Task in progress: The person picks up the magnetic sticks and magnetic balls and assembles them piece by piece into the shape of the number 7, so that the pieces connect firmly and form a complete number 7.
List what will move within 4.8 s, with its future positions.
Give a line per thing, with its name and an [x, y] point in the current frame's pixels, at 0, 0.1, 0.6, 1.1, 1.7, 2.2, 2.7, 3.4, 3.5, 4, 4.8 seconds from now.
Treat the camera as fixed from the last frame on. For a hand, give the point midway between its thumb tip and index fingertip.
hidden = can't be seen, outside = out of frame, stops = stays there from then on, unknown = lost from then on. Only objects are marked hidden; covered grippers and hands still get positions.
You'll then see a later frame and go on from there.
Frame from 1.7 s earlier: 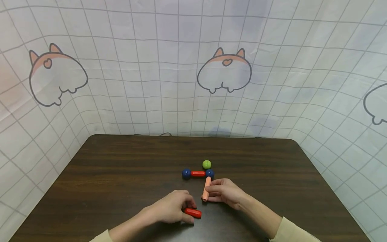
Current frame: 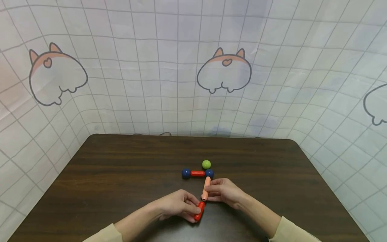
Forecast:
green magnetic ball: [206, 164] [206, 164] [206, 164] [206, 164] [206, 164] [206, 164] [206, 164] [206, 164] [207, 163] [206, 163] [200, 157]
left hand: [201, 205] [201, 206] [203, 202] [198, 194] [198, 171] [197, 164] [199, 160] [206, 159] [207, 159] [207, 160] [202, 155]

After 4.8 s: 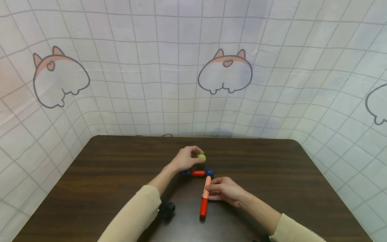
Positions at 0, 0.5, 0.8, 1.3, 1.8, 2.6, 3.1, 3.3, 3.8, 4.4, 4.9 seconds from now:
short red magnetic stick: [203, 208] [203, 208] [202, 206] [202, 204] [201, 202] [201, 199] stops
green magnetic ball: [201, 158] [197, 157] [193, 159] [190, 165] [188, 173] [188, 190] [191, 204] [191, 208] [195, 212] [199, 211] [200, 212]
left hand: [203, 155] [199, 155] [196, 156] [192, 162] [190, 171] [191, 187] [193, 202] [193, 204] [195, 209] [200, 208] [201, 209]
right hand: [204, 184] [204, 183] [204, 182] [203, 180] [203, 179] [203, 177] [203, 176] [202, 176] [202, 177] [203, 177] [208, 180]

